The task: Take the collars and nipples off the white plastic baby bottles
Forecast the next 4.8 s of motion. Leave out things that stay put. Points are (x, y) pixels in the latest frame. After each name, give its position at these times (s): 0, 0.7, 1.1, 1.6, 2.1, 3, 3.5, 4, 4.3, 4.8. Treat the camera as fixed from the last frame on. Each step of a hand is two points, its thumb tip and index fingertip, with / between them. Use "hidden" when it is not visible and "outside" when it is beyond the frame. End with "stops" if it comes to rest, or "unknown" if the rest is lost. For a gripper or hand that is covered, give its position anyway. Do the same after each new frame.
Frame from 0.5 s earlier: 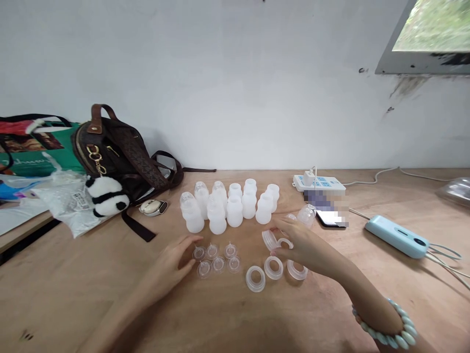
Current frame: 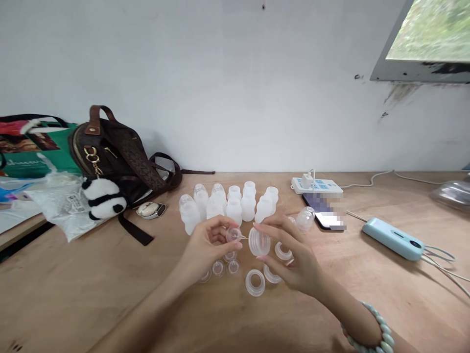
white plastic baby bottle: (234, 212) (234, 212) (234, 212) (234, 212) (231, 212) (234, 242) (240, 261) (239, 251) (238, 256) (243, 267)
translucent bottle collar: (258, 242) (248, 241) (252, 246) (247, 248) (242, 224) (264, 235) (269, 245) (265, 244) (267, 246) (267, 255)
clear silicone nipple: (234, 235) (248, 239) (260, 246) (257, 244) (249, 220) (275, 234) (274, 237) (274, 241) (272, 239) (269, 235)
left hand: (243, 244)/(238, 231) (254, 249)/(253, 230) (261, 255)/(258, 241) (260, 249)/(252, 244) (227, 231)/(235, 237) (225, 231)/(233, 237) (239, 270)/(240, 250) (237, 255)/(236, 245) (238, 264)/(238, 248) (239, 279)/(243, 267)
right hand: (260, 251)/(253, 228) (252, 246)/(260, 244) (260, 240)/(268, 255) (259, 247)/(261, 238) (242, 233)/(243, 222) (267, 241)/(259, 225) (274, 225)/(268, 249) (265, 239)/(263, 239) (263, 240)/(262, 238) (258, 235)/(259, 251)

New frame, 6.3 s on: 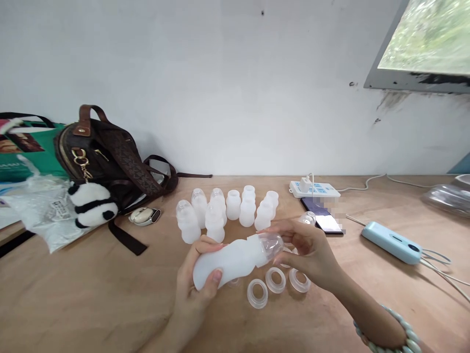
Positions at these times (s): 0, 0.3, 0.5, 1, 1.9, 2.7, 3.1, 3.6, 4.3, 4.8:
white plastic baby bottle: (228, 263) (243, 227) (238, 228) (235, 225) stops
translucent bottle collar: (258, 249) (261, 210) (243, 213) (234, 212) stops
translucent bottle collar: (257, 293) (257, 293) (257, 293) (257, 293) (249, 265) (255, 258) (250, 253) (257, 268) (270, 267) (288, 237)
clear silicone nipple: (271, 244) (270, 200) hidden hidden hidden hidden hidden hidden hidden hidden
clear silicone nipple: hidden (201, 285) (201, 285) (201, 283) (237, 243) (250, 258) (255, 255) (264, 267) (284, 266) (300, 239)
clear dome bottle cap: (271, 244) (269, 203) (244, 206) (234, 206) stops
left hand: (223, 263)/(222, 256) (213, 251)/(212, 229) (193, 264)/(200, 243) (200, 287)/(202, 279) (245, 249)/(237, 239) (257, 265)/(253, 258) (255, 262)/(247, 247) (267, 282)/(262, 260) (272, 272)/(251, 242) (240, 199)/(236, 194)
right hand: (269, 259)/(266, 234) (267, 209)/(262, 196) (245, 213)/(242, 202) (249, 228)/(249, 218) (254, 275)/(255, 268) (256, 268)/(252, 247) (255, 265)/(258, 245) (263, 264)/(283, 281) (265, 279)/(263, 249) (281, 243)/(282, 224)

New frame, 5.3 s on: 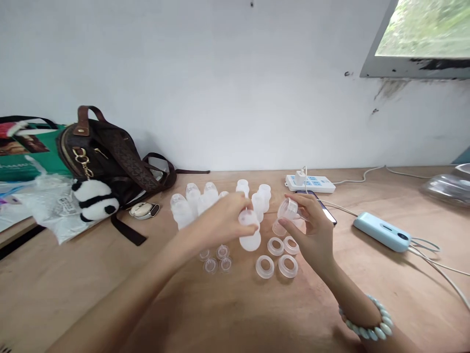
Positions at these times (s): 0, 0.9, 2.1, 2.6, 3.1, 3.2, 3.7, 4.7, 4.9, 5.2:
white plastic baby bottle: (249, 230) (225, 262) (231, 247) (232, 250) (241, 254) (241, 256) (236, 252) (227, 248) (226, 247) (230, 241)
translucent bottle collar: (287, 210) (252, 241) (256, 239) (254, 241) (261, 249) (261, 251) (258, 245) (252, 237) (251, 235) (253, 226)
clear silicone nipple: (295, 211) (262, 241) (267, 238) (265, 237) hidden hidden hidden (264, 233) (264, 231) (266, 220)
clear dome bottle cap: (276, 225) (276, 225) (276, 225) (276, 225) (276, 225) (276, 225) (276, 225) (265, 232) (264, 231) (266, 220)
left hand: (254, 224)/(250, 219) (238, 258)/(243, 239) (242, 258)/(245, 234) (244, 255)/(245, 233) (241, 261)/(250, 246) (236, 261)/(254, 253) (241, 260)/(246, 240) (242, 256)/(237, 233) (242, 254)/(236, 233) (240, 254)/(233, 225)
right hand: (279, 216)/(284, 198) (259, 249)/(247, 238) (253, 244)/(254, 237) (253, 238)/(259, 241) (252, 235)/(264, 248) (252, 232)/(265, 250) (256, 235)/(259, 239) (270, 238)/(270, 223) (267, 237)/(269, 225) (249, 238)/(262, 209)

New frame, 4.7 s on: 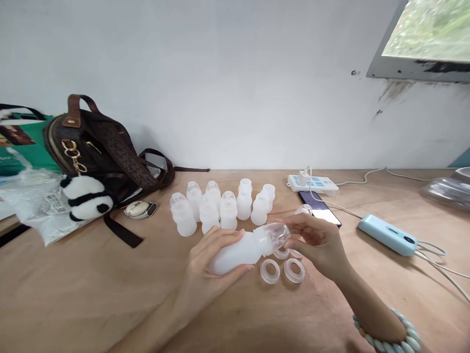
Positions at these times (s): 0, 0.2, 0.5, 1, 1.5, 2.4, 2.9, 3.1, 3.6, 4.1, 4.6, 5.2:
white plastic baby bottle: (235, 253) (234, 253) (239, 246) (229, 228) (229, 193) stops
white plastic baby bottle: (259, 210) (259, 210) (259, 210) (259, 210) (259, 210) (259, 210) (259, 210) (259, 210) (259, 210) (260, 213) (236, 232) (240, 243)
translucent bottle collar: (263, 241) (262, 240) (264, 230) (231, 213) (229, 190) stops
translucent bottle collar: (269, 272) (269, 272) (269, 272) (269, 272) (269, 272) (249, 242) (244, 244) (247, 251) (240, 252) (265, 222) (278, 223) (272, 234)
clear silicone nipple: (275, 236) (274, 235) (277, 223) hidden hidden hidden hidden hidden hidden hidden hidden hidden
clear silicone nipple: hidden hidden hidden (194, 260) (204, 256) (242, 242) (248, 244) (255, 250) (253, 250) (270, 222) (282, 222) (283, 231)
clear dome bottle cap: (276, 235) (275, 235) (277, 223) (232, 205) (229, 185) stops
left hand: (250, 262)/(246, 237) (250, 260)/(244, 237) (250, 260)/(240, 227) (179, 231)/(187, 226) (207, 260)/(214, 248) (253, 250)/(247, 237) (250, 251)/(247, 235) (257, 265)/(253, 241) (258, 266)/(248, 249) (245, 246)/(247, 233) (237, 239)/(230, 228) (239, 252)/(236, 238)
right hand: (280, 242)/(281, 226) (277, 242)/(280, 228) (259, 242)/(272, 210) (229, 230)/(236, 214) (236, 215)/(244, 207) (249, 255)/(240, 234) (251, 247)/(261, 255) (255, 245)/(268, 263) (257, 257)/(260, 249) (264, 227)/(266, 221) (279, 229)/(268, 219) (270, 233)/(272, 236)

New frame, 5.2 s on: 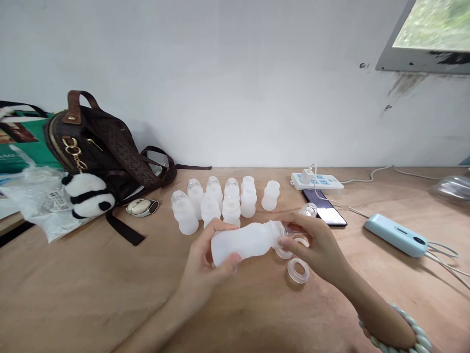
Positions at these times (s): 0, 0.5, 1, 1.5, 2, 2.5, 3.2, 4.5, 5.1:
white plastic baby bottle: (242, 243) (242, 242) (244, 248) (245, 247) (252, 269) (236, 245) (243, 255) (248, 214) (248, 214)
translucent bottle collar: (276, 233) (271, 231) (276, 239) (276, 237) (276, 248) (264, 229) (274, 239) (250, 201) (250, 201)
translucent bottle collar: (283, 251) (283, 251) (283, 251) (283, 251) (283, 251) (283, 251) (283, 251) (281, 248) (251, 245)
clear silicone nipple: (287, 230) (284, 227) (288, 236) (285, 233) (280, 228) (275, 222) (285, 232) hidden hidden
clear silicone nipple: hidden hidden hidden hidden hidden hidden hidden (214, 261) (245, 246)
clear dome bottle cap: hidden hidden hidden hidden hidden (306, 216) (286, 232) (250, 195) (250, 195)
left hand: (241, 252)/(239, 237) (241, 238)/(240, 236) (234, 230)/(240, 243) (246, 253)/(239, 238) (247, 279)/(254, 260) (235, 252)/(231, 237) (242, 262)/(236, 247) (216, 262)/(217, 258) (252, 251)/(250, 243)
right hand: (274, 233)/(276, 236) (273, 243)/(267, 221) (282, 242)/(270, 230) (287, 222)/(272, 228) (268, 235)/(270, 244) (304, 205)/(305, 203) (282, 235)/(275, 229) (278, 244)/(281, 246) (252, 257)/(245, 236)

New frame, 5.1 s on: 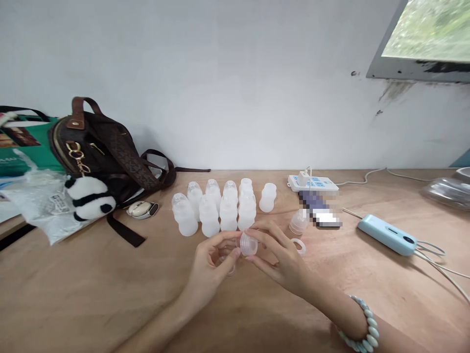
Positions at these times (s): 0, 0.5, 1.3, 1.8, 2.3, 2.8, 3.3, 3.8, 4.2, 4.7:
white plastic baby bottle: (268, 197) (268, 197) (268, 197) (266, 197) (259, 196) (248, 228) (235, 232) (241, 240) (239, 235) (247, 247)
translucent bottle collar: (248, 244) (248, 248) (240, 256) (276, 196) (266, 202) (279, 249) (276, 224) (272, 234) (267, 227) (275, 238)
clear silicone nipple: (242, 245) (253, 250) (251, 256) (282, 196) (276, 200) (288, 241) (289, 225) (283, 232) (277, 224) (284, 233)
left hand: (249, 250)/(247, 242) (255, 259)/(250, 238) (255, 269)/(241, 259) (232, 243)/(238, 234) (228, 238)/(235, 238) (234, 246)/(222, 220) (224, 224)/(229, 231) (238, 249)/(237, 233) (234, 233)/(237, 233) (243, 263)/(244, 240)
right hand: (249, 256)/(242, 236) (256, 247)/(257, 253) (250, 274)/(250, 247) (269, 204)/(265, 187) (270, 203)/(268, 196) (279, 264)/(268, 242) (279, 234)/(279, 217) (272, 234)/(266, 224) (275, 247)/(271, 202) (280, 219)/(262, 225)

